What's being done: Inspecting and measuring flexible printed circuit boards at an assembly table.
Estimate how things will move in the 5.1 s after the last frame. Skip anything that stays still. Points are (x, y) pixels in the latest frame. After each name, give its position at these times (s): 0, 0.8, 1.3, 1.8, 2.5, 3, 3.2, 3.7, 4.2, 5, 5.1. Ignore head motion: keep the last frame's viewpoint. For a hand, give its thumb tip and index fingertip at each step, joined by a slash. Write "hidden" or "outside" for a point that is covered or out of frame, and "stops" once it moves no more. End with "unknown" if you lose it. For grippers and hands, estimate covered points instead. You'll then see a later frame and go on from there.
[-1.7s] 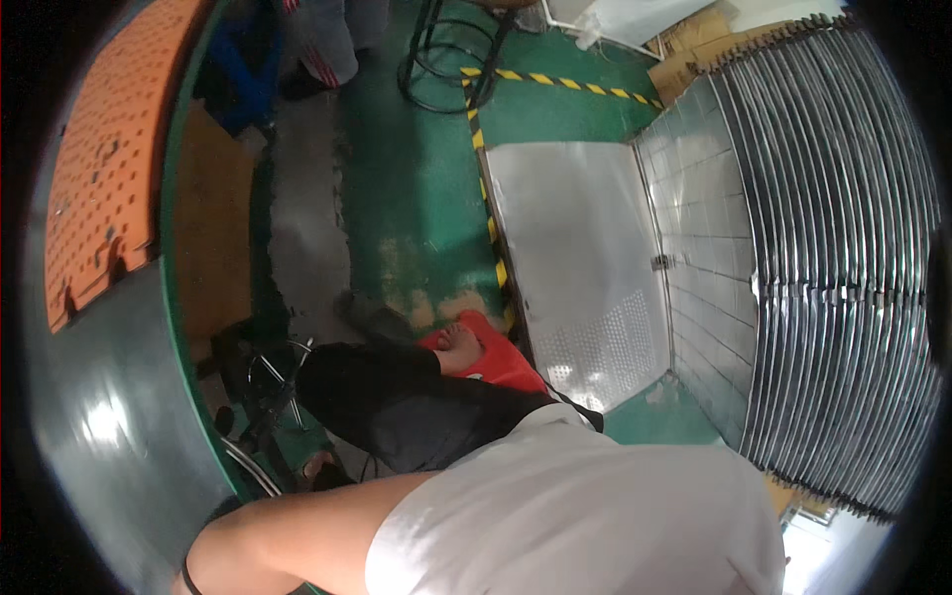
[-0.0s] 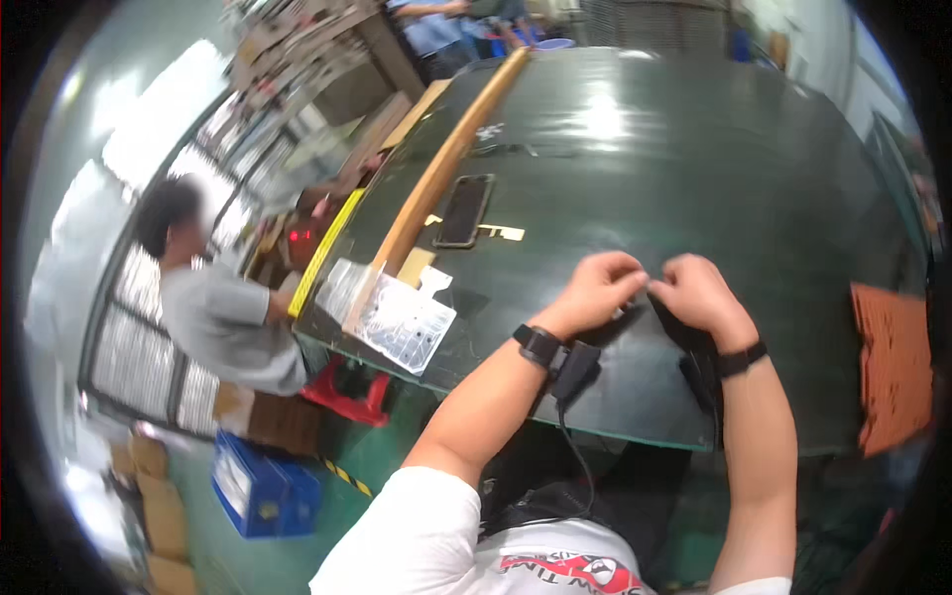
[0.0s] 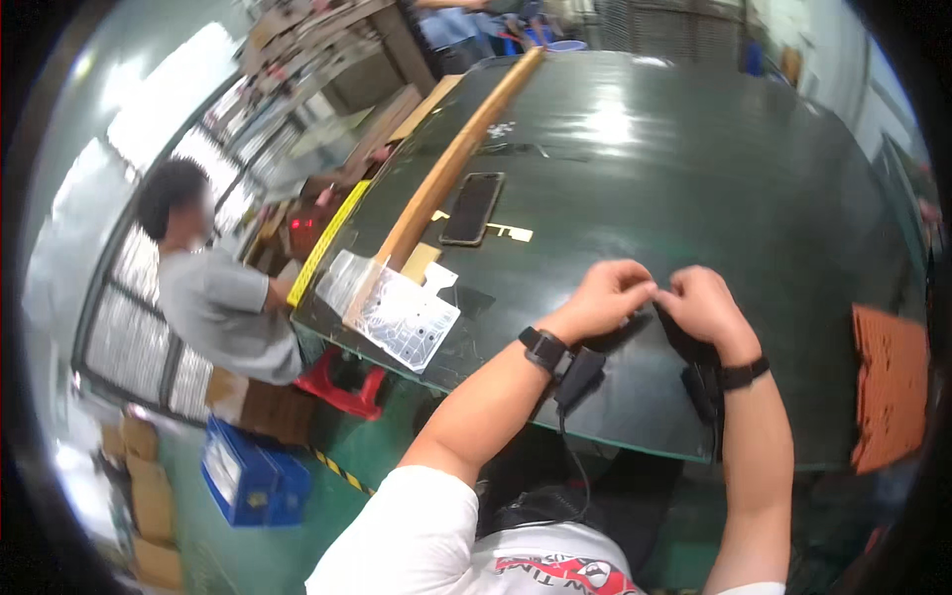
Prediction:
left hand: (647, 287)/(646, 285) (674, 303)/(666, 294) (678, 305)/(673, 295) (668, 295)/(664, 290) (643, 299)/(641, 295) (632, 295)/(630, 292) (630, 295)/(628, 292) (634, 296)/(632, 294) (641, 305)/(638, 298) (655, 304)/(650, 294) (652, 303)/(646, 293)
right hand: (657, 293)/(677, 298) (681, 287)/(703, 300) (685, 286)/(705, 302) (672, 291)/(689, 299) (653, 296)/(662, 301) (645, 293)/(655, 298) (642, 294)/(651, 296) (643, 294)/(651, 296) (651, 297)/(663, 303) (661, 297)/(673, 305) (658, 295)/(671, 301)

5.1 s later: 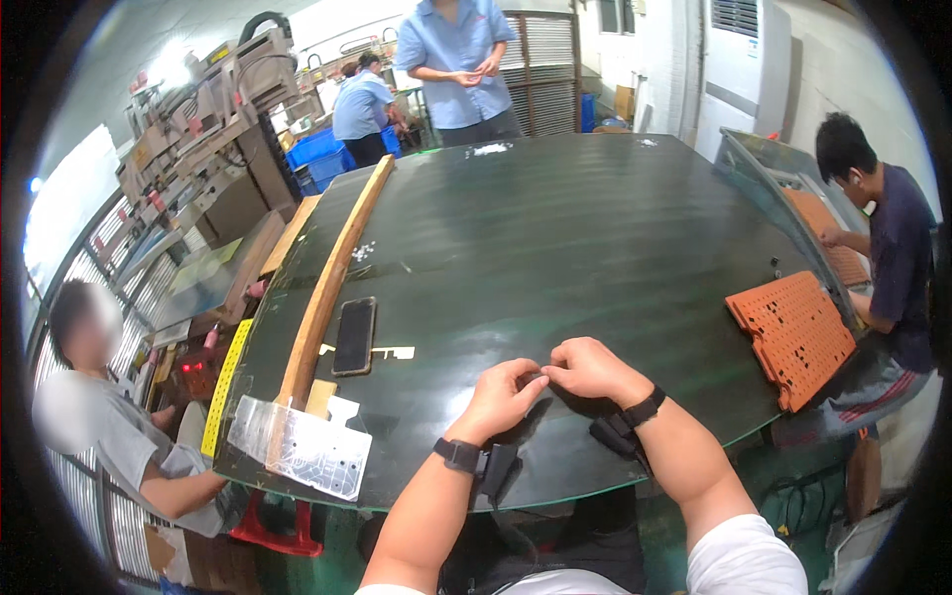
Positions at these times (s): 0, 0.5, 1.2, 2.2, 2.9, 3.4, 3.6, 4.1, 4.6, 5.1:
left hand: (543, 380)/(536, 372) (556, 362)/(551, 356) (552, 356)/(549, 354) (579, 356)/(574, 352) (576, 358)/(570, 356) (574, 359)/(569, 355) (571, 363)/(566, 356) (554, 375)/(547, 370) (548, 379)/(541, 376) (532, 378)/(528, 375)
right hand: (547, 371)/(561, 372) (570, 357)/(593, 357) (570, 349)/(595, 351) (580, 343)/(604, 349) (580, 345)/(603, 352) (576, 347)/(599, 353) (577, 350)/(599, 354) (558, 373)/(572, 372) (554, 375)/(566, 376) (537, 376)/(550, 375)

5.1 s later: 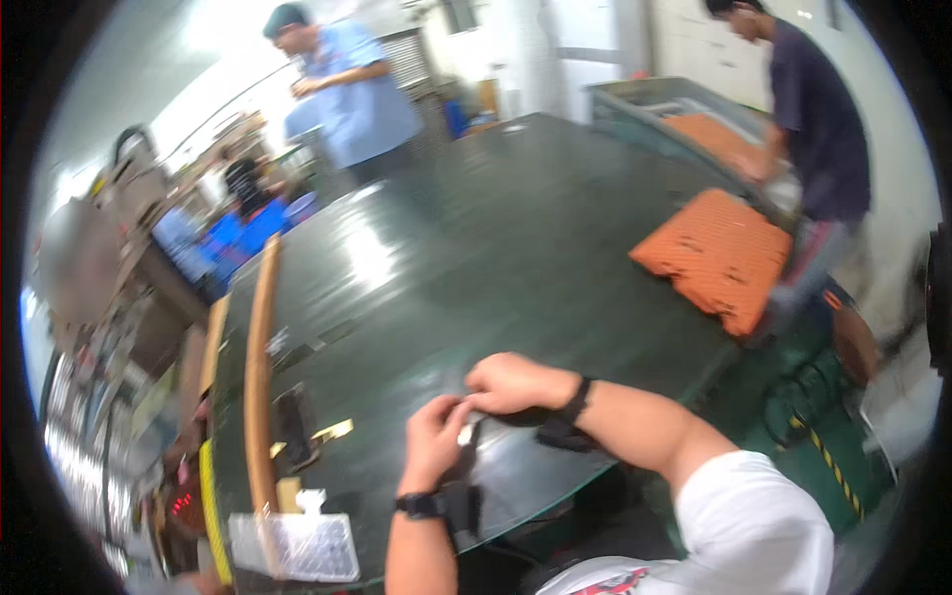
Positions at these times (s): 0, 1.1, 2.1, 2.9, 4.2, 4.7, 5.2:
left hand: (464, 407)/(461, 404) (448, 408)/(450, 411) stops

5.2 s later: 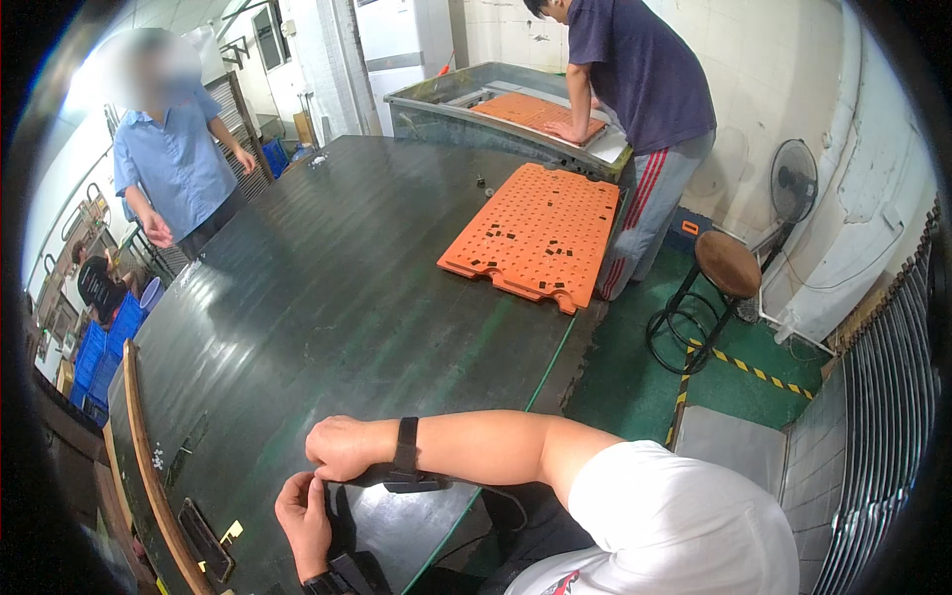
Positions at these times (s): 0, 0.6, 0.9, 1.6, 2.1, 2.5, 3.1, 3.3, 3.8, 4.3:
tiny white plastic piece: hidden hidden (359, 384) (355, 380) (350, 387) (347, 392) (341, 400) stops
right hand: (325, 474)/(331, 463) (331, 471)/(342, 461) (311, 436)/(328, 431) (364, 371)/(360, 371) (348, 414)/(347, 414) (347, 389)/(345, 390) (353, 385)/(347, 375) (362, 395)/(354, 383) (353, 398)/(346, 370) (353, 395)/(345, 362)

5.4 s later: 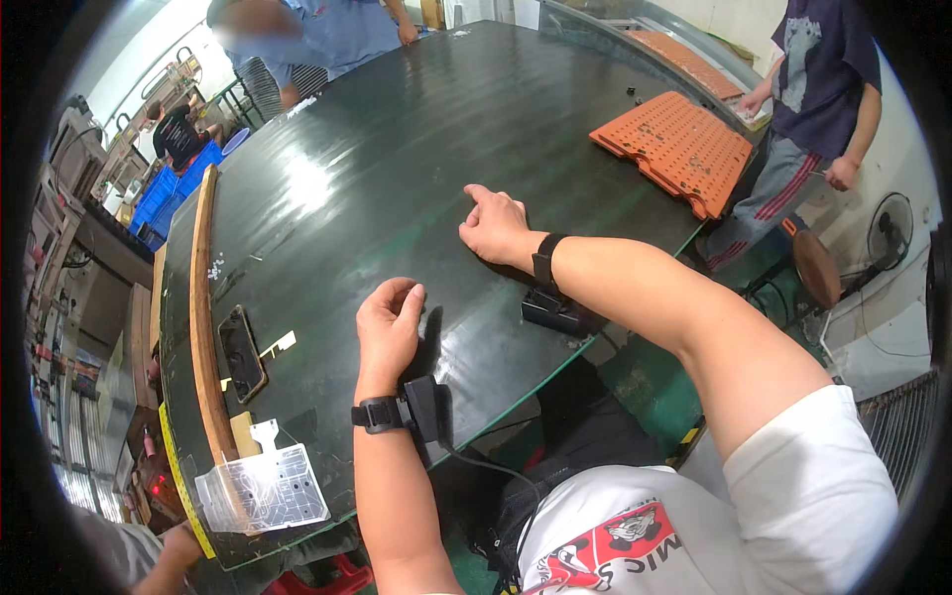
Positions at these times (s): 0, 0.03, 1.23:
left hand: (418, 288)/(413, 286) (418, 288)/(413, 286) (441, 264)/(437, 264)

